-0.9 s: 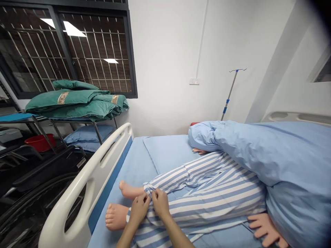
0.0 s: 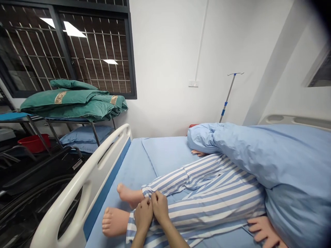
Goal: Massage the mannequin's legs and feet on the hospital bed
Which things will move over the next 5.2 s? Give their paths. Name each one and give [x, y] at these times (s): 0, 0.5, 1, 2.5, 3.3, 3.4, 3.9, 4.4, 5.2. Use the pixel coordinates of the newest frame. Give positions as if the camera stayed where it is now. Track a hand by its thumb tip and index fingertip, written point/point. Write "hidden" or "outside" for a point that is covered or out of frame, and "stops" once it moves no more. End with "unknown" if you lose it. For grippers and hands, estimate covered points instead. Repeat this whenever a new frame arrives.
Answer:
left hand: [150, 199]/[151, 203] [147, 200]/[149, 201] [145, 199]/[148, 197] [132, 205]/[135, 207] [156, 186]/[159, 191] [159, 185]/[161, 191] [159, 189]/[161, 192] [165, 187]/[167, 194] [170, 185]/[172, 192]
right hand: [155, 194]/[153, 203] [149, 188]/[151, 197] [150, 193]/[149, 202] [157, 189]/[155, 198] [162, 187]/[159, 195] [164, 186]/[160, 194] [164, 187]/[161, 196] [168, 185]/[164, 194] [173, 184]/[169, 192]

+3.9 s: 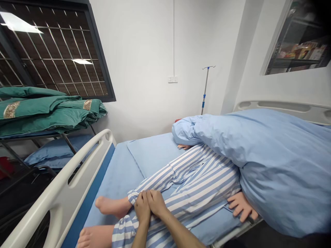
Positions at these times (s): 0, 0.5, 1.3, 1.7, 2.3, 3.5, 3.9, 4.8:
left hand: [145, 193]/[148, 195] [150, 190]/[153, 195] [155, 187]/[158, 192] [153, 191]/[157, 196] [162, 186]/[165, 193] [172, 184]/[174, 191] [172, 185]/[175, 192] [178, 183]/[182, 189]
right hand: [148, 190]/[147, 200] [153, 187]/[150, 196] [158, 184]/[155, 193] [157, 186]/[155, 194] [166, 183]/[164, 193] [174, 179]/[175, 186] [178, 179]/[179, 188] [183, 176]/[183, 186]

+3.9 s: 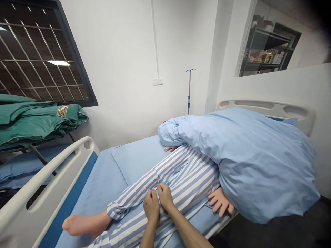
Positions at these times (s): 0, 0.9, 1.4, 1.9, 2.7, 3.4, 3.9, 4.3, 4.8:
left hand: [153, 191]/[156, 198] [160, 188]/[163, 194] [166, 184]/[169, 188] [169, 187]/[170, 187] [172, 180]/[174, 180] [177, 174]/[180, 178] [178, 177]/[180, 177] [176, 173]/[179, 180] [181, 173]/[184, 176]
right hand: [158, 184]/[160, 193] [163, 181]/[164, 191] [168, 179]/[169, 188] [169, 182]/[173, 188] [175, 175]/[175, 183] [181, 172]/[179, 180] [179, 173]/[180, 178] [183, 168]/[183, 176] [182, 170]/[182, 176]

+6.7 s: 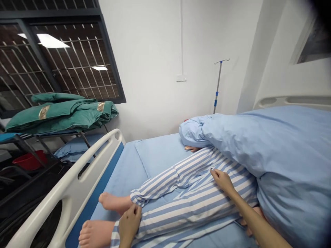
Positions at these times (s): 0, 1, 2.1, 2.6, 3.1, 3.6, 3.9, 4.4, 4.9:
left hand: [136, 211]/[139, 211] [132, 206]/[134, 203] [138, 198]/[142, 202] [143, 203]/[146, 200] [147, 193]/[152, 199] [146, 195]/[152, 200] [148, 189]/[152, 197] [149, 192]/[154, 198] [156, 184]/[157, 194]
right hand: [211, 170]/[218, 177] [135, 196]/[136, 206] [140, 198]/[138, 207] [142, 198]/[143, 208] [149, 192]/[148, 201] [148, 192]/[148, 202] [152, 189]/[149, 198] [152, 187]/[153, 198] [161, 186]/[161, 196]

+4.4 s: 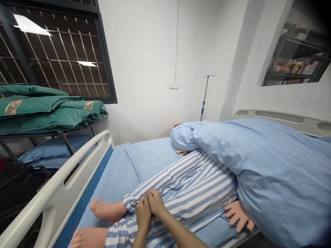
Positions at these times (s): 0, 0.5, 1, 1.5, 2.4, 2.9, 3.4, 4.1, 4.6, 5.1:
left hand: [146, 195]/[150, 200] [153, 186]/[154, 195] [158, 190]/[161, 197] [164, 187]/[166, 195] [172, 186]/[173, 194] [174, 183]/[176, 192] [179, 182]/[180, 189] [185, 182]/[187, 189] [189, 178]/[190, 184] [191, 180]/[192, 188]
right hand: [148, 189]/[149, 200] [157, 188]/[157, 198] [161, 183]/[162, 193] [168, 182]/[166, 192] [174, 182]/[173, 191] [177, 182]/[174, 190] [184, 181]/[184, 190] [186, 177]/[191, 184] [191, 174]/[192, 183] [194, 172]/[194, 182]

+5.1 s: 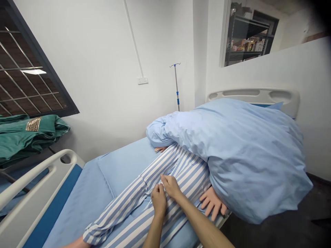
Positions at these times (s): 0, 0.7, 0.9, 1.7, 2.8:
left hand: [161, 184]/[163, 193] [167, 177]/[169, 185] [167, 178]/[169, 184] [168, 173]/[170, 181] [174, 171]/[176, 170]
right hand: [163, 175]/[164, 186] [168, 173]/[167, 183] [166, 172]/[167, 181] [170, 169]/[171, 178] [174, 165]/[177, 173]

